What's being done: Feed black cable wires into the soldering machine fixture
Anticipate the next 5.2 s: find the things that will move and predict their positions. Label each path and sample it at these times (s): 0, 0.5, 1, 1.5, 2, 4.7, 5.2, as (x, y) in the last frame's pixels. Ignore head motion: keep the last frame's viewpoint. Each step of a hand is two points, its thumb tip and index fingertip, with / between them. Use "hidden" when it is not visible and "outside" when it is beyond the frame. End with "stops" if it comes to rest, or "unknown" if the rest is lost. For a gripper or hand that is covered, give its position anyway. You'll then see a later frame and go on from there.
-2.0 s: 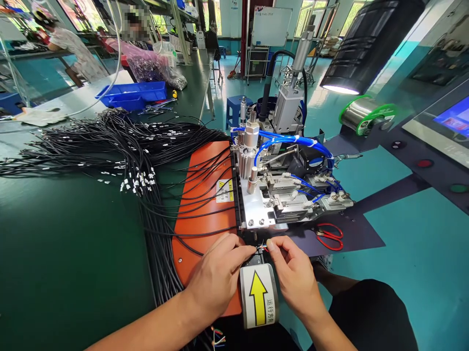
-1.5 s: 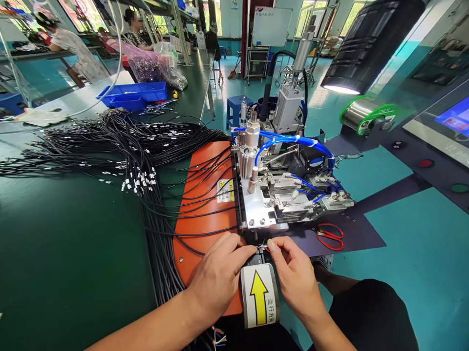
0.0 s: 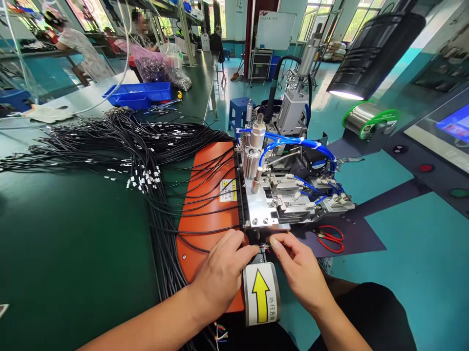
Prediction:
black cable with stripped wires: (193, 247) (194, 246) (195, 246) (195, 245) (194, 246) (203, 237) (203, 237)
left hand: (249, 255)/(261, 254) (248, 254)/(260, 254) (248, 253)/(260, 253) (249, 254)/(261, 253) (248, 255)/(260, 254) (134, 310)/(172, 302) (162, 257)/(190, 262)
right hand: (275, 240)/(268, 246) (272, 240)/(270, 250) (276, 245)/(269, 251) (271, 246)/(269, 258) (273, 244)/(271, 255) unknown

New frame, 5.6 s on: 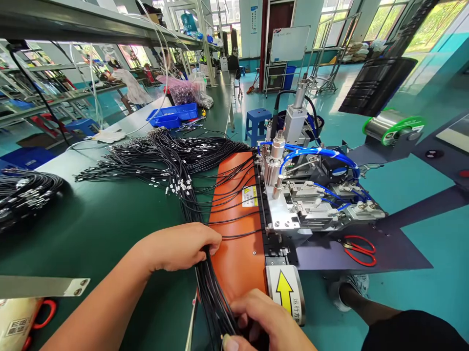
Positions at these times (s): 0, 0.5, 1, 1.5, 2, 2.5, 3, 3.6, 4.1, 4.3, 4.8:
black cable with stripped wires: (210, 273) (215, 230) (224, 238) (226, 240) stops
black cable with stripped wires: (206, 275) (213, 233) (223, 242) (226, 246) stops
left hand: (200, 253)/(212, 259) (257, 263)/(261, 269) (278, 269)/(277, 273) (285, 263)/(286, 267) (281, 257)/(282, 264) (281, 259)/(281, 267) (282, 261)/(280, 269) (281, 261)/(282, 269) (283, 269)/(283, 277) (283, 263)/(285, 270) (282, 261)/(285, 269)

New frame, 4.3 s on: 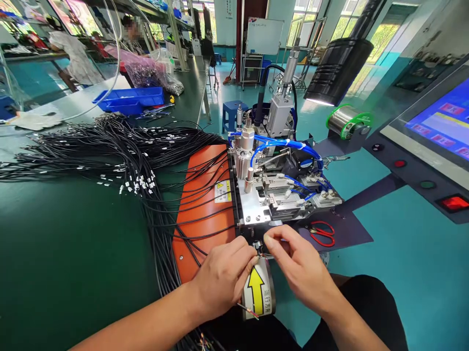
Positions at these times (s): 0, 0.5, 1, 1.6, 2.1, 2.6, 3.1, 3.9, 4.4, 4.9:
left hand: (254, 259)/(256, 265) (253, 257)/(256, 263) (253, 257)/(255, 262) (237, 255)/(254, 249) (235, 255)/(253, 248) (235, 255)/(252, 248) (235, 255)/(251, 248) (238, 255)/(251, 249) stops

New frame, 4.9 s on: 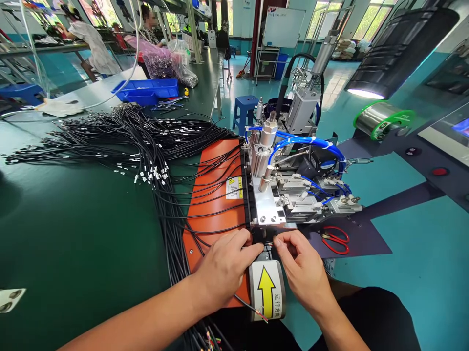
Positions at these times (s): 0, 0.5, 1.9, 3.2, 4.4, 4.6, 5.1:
black cable with stripped wires: (200, 241) (199, 240) (211, 234) stops
black cable with stripped wires: (199, 247) (197, 244) (214, 228) stops
left hand: (250, 253)/(264, 248) (250, 249)/(255, 250) (274, 257)/(278, 256) (274, 255)/(269, 263) stops
right hand: (277, 239)/(275, 248) (275, 236)/(273, 248) (299, 261)/(299, 244) (293, 259)/(288, 261) (285, 250)/(282, 254) (286, 249)/(281, 252) (282, 249)/(277, 252)

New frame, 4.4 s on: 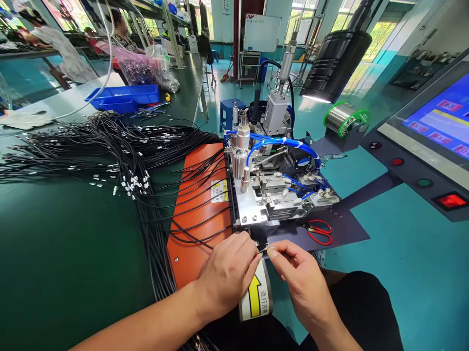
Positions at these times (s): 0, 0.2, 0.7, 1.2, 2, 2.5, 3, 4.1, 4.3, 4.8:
left hand: (259, 254)/(254, 264) (258, 254)/(255, 262) (259, 256)/(256, 264) (259, 255)/(255, 265) (257, 257)/(255, 268) (255, 257)/(254, 270) (253, 259)/(257, 264) (245, 262)/(255, 256) stops
right hand: (268, 248)/(266, 252) (269, 247)/(265, 250) (265, 248)/(261, 251) (273, 245)/(271, 254) (273, 243)/(276, 260) (271, 241)/(275, 256) (271, 239)/(270, 254) (261, 245)/(260, 252) (259, 246)/(256, 253) (271, 243)/(269, 249)

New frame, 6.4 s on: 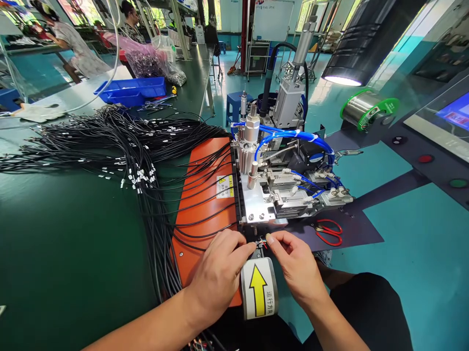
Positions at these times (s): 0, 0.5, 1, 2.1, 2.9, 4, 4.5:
right hand: (269, 235)/(266, 246) (268, 235)/(266, 246) (269, 235)/(267, 247) (268, 236)/(267, 248) (266, 246)/(263, 254) (270, 242)/(269, 251) (267, 238)/(264, 243)

